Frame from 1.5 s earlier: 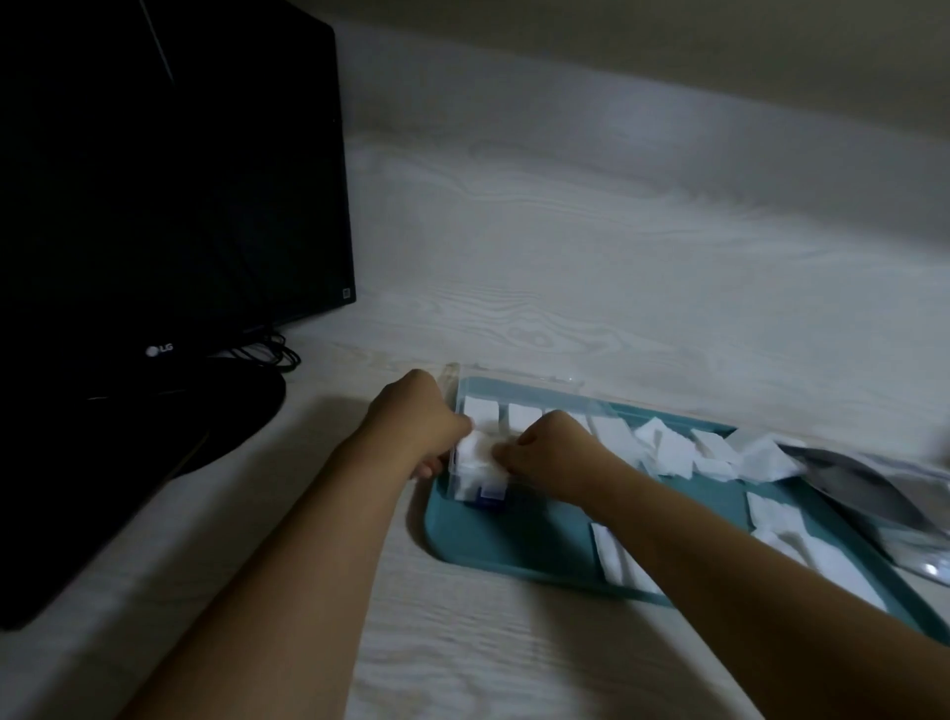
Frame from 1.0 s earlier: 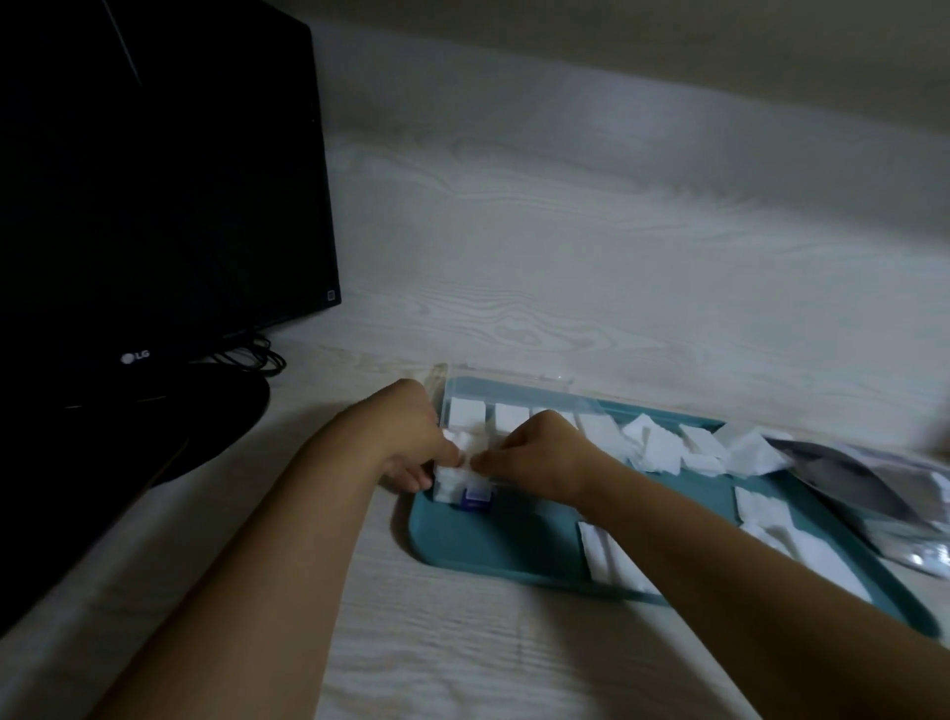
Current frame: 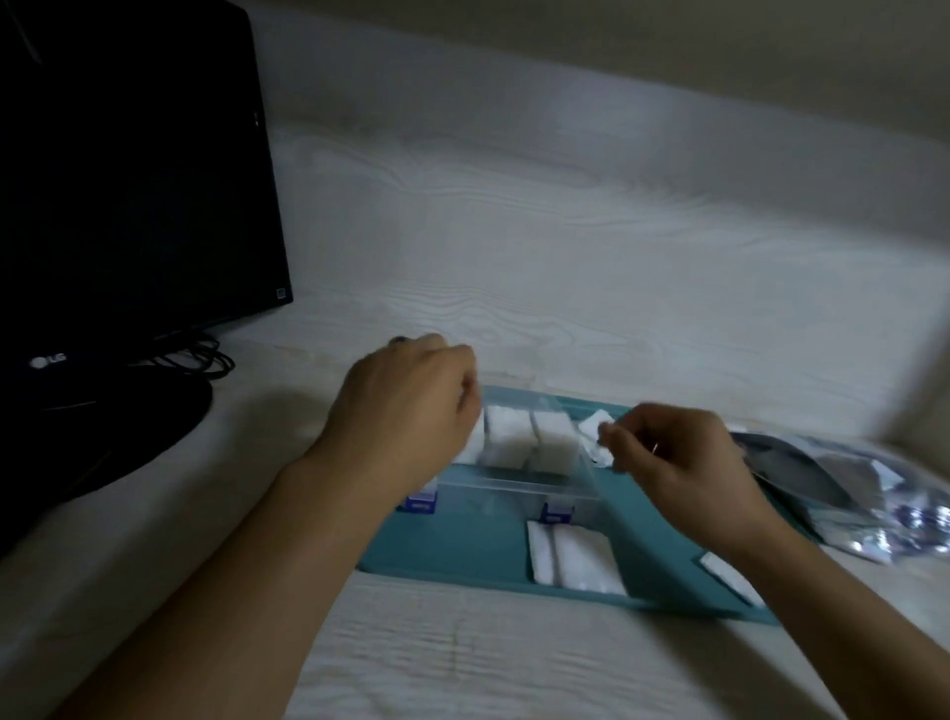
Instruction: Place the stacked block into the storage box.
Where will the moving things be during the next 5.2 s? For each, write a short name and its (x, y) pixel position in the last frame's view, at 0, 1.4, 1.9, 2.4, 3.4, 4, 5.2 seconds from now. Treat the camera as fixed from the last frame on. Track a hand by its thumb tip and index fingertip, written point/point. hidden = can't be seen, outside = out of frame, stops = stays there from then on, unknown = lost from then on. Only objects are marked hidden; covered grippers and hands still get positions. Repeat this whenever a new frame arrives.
white cotton pad stack: hidden (605, 477) (579, 470) (589, 505) (625, 520) (614, 496) (405, 453)
white cotton pad: (588, 560) (588, 560) (598, 562) (591, 501) hidden hidden hidden
left hand: (472, 378)/(466, 386) (579, 471)/(585, 472) (563, 455)/(580, 440) (582, 469)/(608, 476) (606, 491)/(624, 505) (585, 476)/(610, 455) (402, 432)/(384, 434)
right hand: (602, 425)/(613, 461) (606, 455)/(607, 458) (617, 579)/(614, 544) (618, 500)/(620, 497) (598, 500)/(605, 468) (611, 470)/(600, 455) (415, 446)/(436, 453)

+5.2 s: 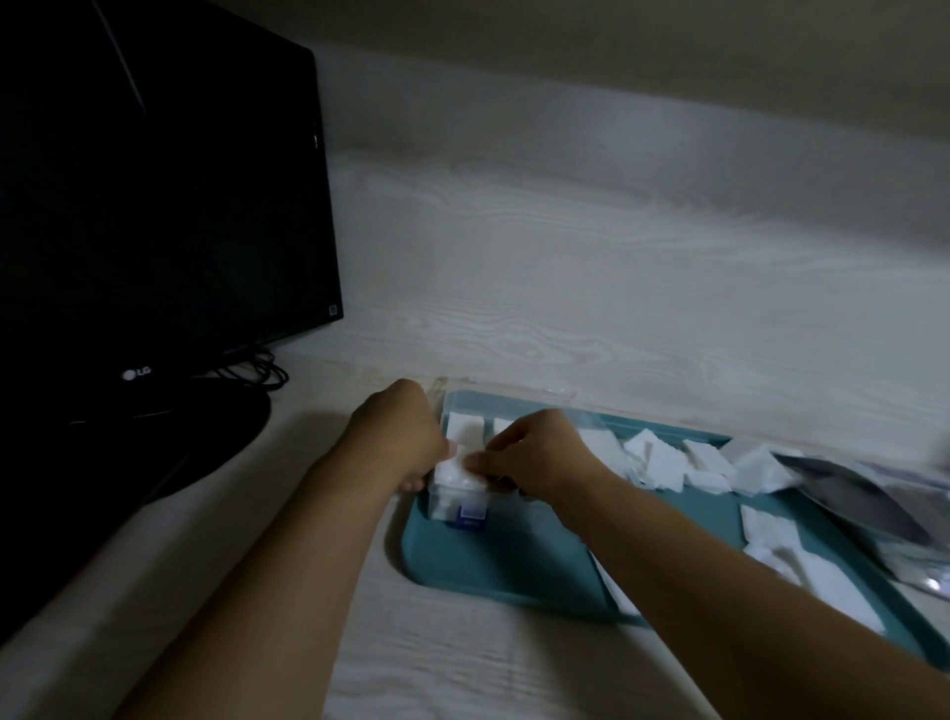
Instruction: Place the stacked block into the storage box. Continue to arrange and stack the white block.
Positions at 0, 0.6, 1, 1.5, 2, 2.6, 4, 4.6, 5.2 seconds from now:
white cotton pad stack: (460, 469) (465, 477) (467, 473) (487, 464) stops
pile of loose white pads: (656, 460) (656, 460) (656, 460) (656, 460) (657, 456) (722, 531) (748, 512) (735, 529) (740, 534)
left hand: (453, 448)/(435, 449) (432, 455)/(442, 446) (430, 448)/(442, 446) (489, 403)/(484, 402) (503, 560)/(585, 541) (680, 537)/(682, 521) (725, 526)/(716, 545) (699, 510)/(705, 502) (694, 513)/(704, 510)
right hand: (466, 462)/(485, 469) (472, 460)/(483, 470) (472, 469)/(488, 469) (540, 407)/(538, 428) (653, 462)/(653, 413) (747, 436)/(731, 410) (738, 486)/(727, 481) (719, 517)/(703, 479) (742, 542)/(715, 523)

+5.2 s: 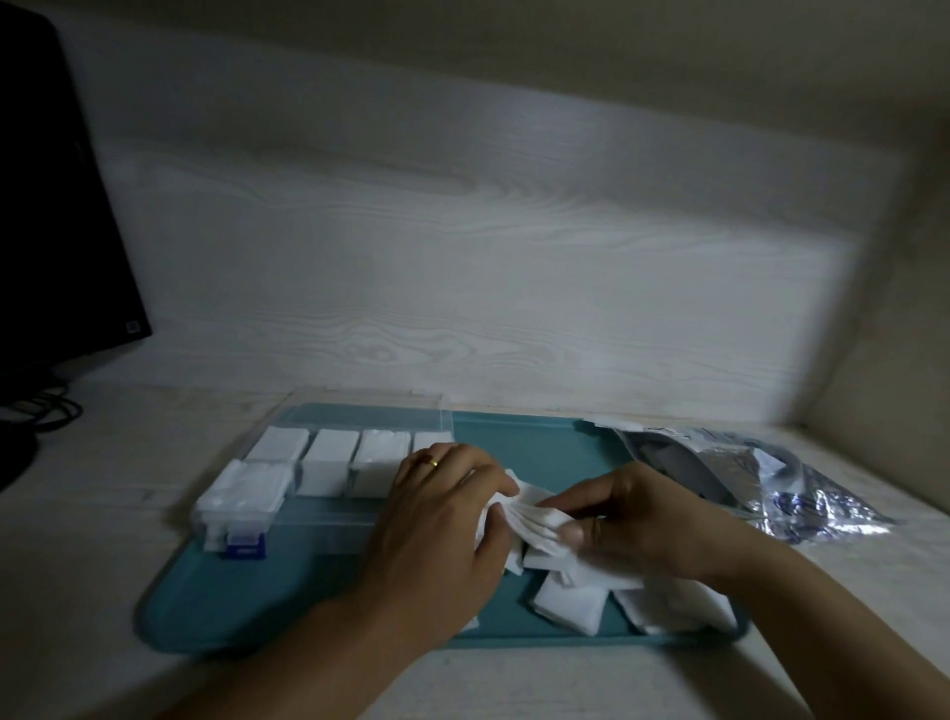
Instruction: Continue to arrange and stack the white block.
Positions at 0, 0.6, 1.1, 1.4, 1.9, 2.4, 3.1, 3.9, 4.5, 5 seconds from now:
stack of small white pads: hidden hidden (489, 508) (485, 503) (486, 510) (494, 494) (466, 487) (462, 492) (505, 524) (496, 505)
left hand: (496, 510)/(512, 504) (503, 503)/(513, 510) (473, 421)/(549, 460) (456, 417)/(549, 461) (459, 417)/(555, 472) (488, 442)/(547, 458) (453, 432)/(503, 437) (455, 438)/(499, 452) (500, 460)/(568, 473) (480, 446)/(534, 458)
right hand: (550, 532)/(531, 515) (545, 526)/(553, 496) (464, 564)/(488, 492) (487, 554)/(497, 495) (485, 568)/(489, 501) (486, 553)/(500, 488) (562, 453)/(550, 446) (539, 518)/(533, 501) (525, 487)/(523, 484) (496, 560)/(500, 425)

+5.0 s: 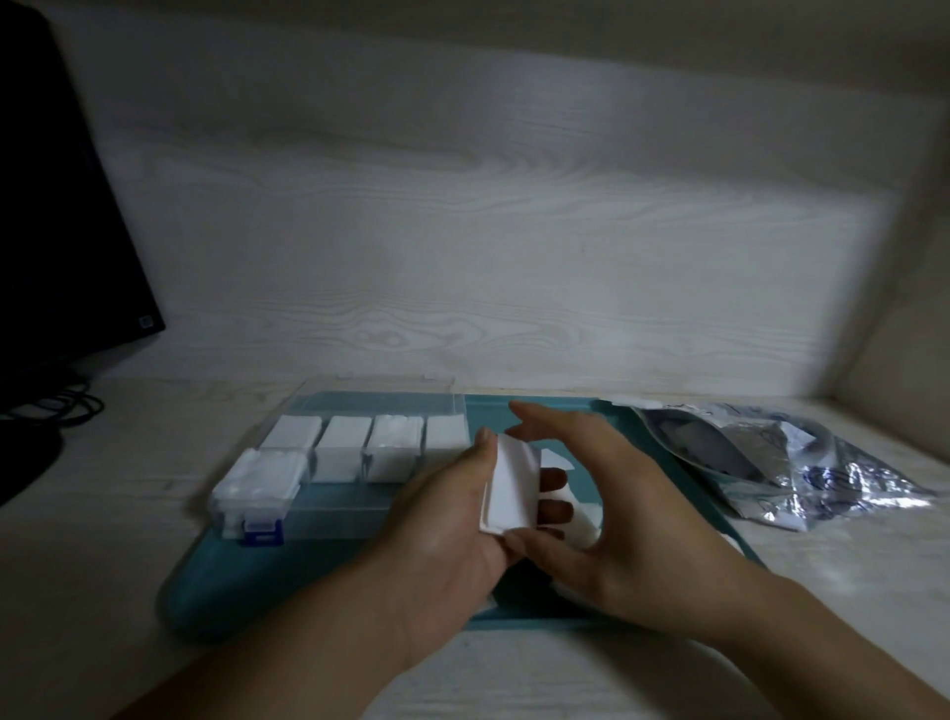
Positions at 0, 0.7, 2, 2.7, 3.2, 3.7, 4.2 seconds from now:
pile of loose white pads: (574, 514) hidden (528, 505) stops
stack of small white pads: (511, 485) (511, 488) (457, 465) (507, 494) (506, 489) (509, 487) (471, 459)
left hand: (492, 427)/(548, 438) (500, 428)/(560, 427) (438, 399)/(488, 425) (492, 428)/(551, 443) (489, 421)/(534, 433) (495, 423)/(549, 421) (462, 395)/(506, 412)
right hand: (512, 541)/(512, 404) (503, 549)/(504, 404) (539, 511)/(537, 478) (535, 471)/(539, 466) (513, 515)/(509, 427) (498, 538)/(517, 398) (539, 511)/(540, 487)

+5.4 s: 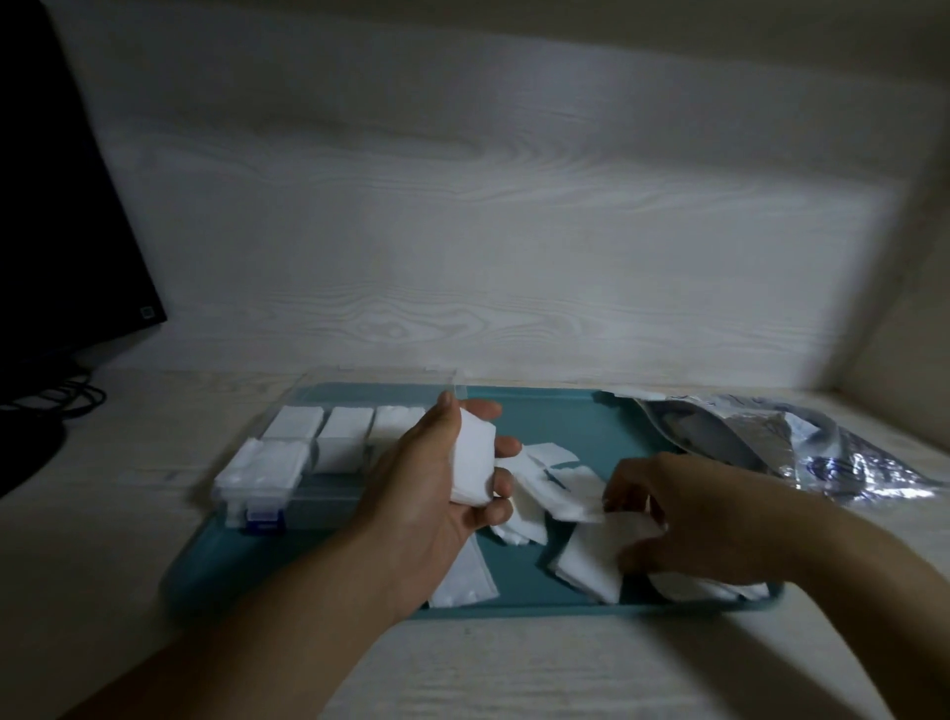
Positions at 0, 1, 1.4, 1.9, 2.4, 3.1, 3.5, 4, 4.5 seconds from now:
stack of small white pads: (472, 459) (474, 451) (465, 447) (469, 448) (504, 474) (518, 484) (475, 456) (479, 465) (481, 467)
small white pad: (629, 534) (548, 464) (573, 447) (576, 433) (510, 474) hidden hidden hidden hidden
left hand: (454, 392)/(499, 416) (451, 391)/(497, 398) (439, 387)/(487, 397) (443, 389)/(492, 398) (472, 409)/(524, 400) (500, 423)/(557, 420) (457, 401)/(493, 409) (459, 408)/(499, 415) (461, 412)/(502, 416)
right hand: (612, 560)/(600, 511) (559, 461)/(559, 457) (583, 439)/(594, 456) (587, 426)/(597, 444) (512, 474)/(530, 476) (504, 539)/(512, 385) (581, 479)/(564, 432) (562, 501)/(540, 440) (589, 485)/(583, 479)

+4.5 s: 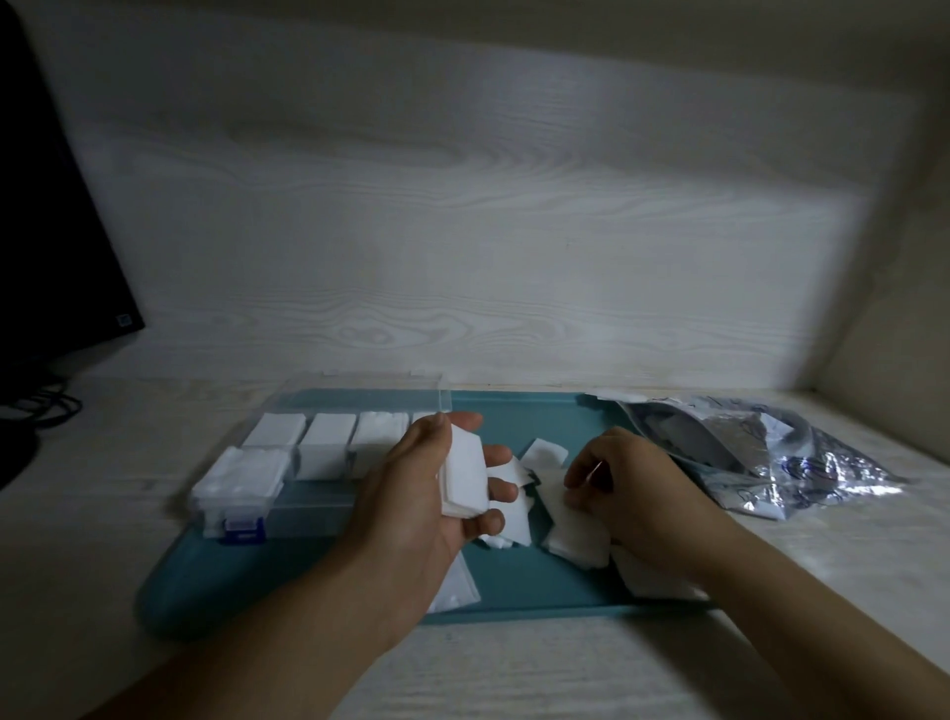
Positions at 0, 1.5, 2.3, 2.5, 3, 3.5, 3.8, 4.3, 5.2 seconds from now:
stack of small white pads: (463, 472) (488, 487) (497, 491) (502, 493) (500, 485) (500, 483) (492, 484) (462, 466) (467, 471)
left hand: (443, 417)/(484, 421) (479, 437)/(505, 417) (482, 432)/(518, 414) (492, 431)/(524, 411) (513, 439)/(559, 423) (514, 444)/(549, 417) (484, 425)/(528, 410) (453, 409)/(489, 413) (459, 418)/(495, 420)
right hand: (572, 488)/(566, 482) (493, 542)/(492, 411) (485, 546)/(488, 408) (487, 545)/(493, 405) (496, 534)/(500, 400) (496, 530)/(504, 394) (492, 527)/(505, 389) (556, 550)/(563, 500) (583, 474)/(576, 490)

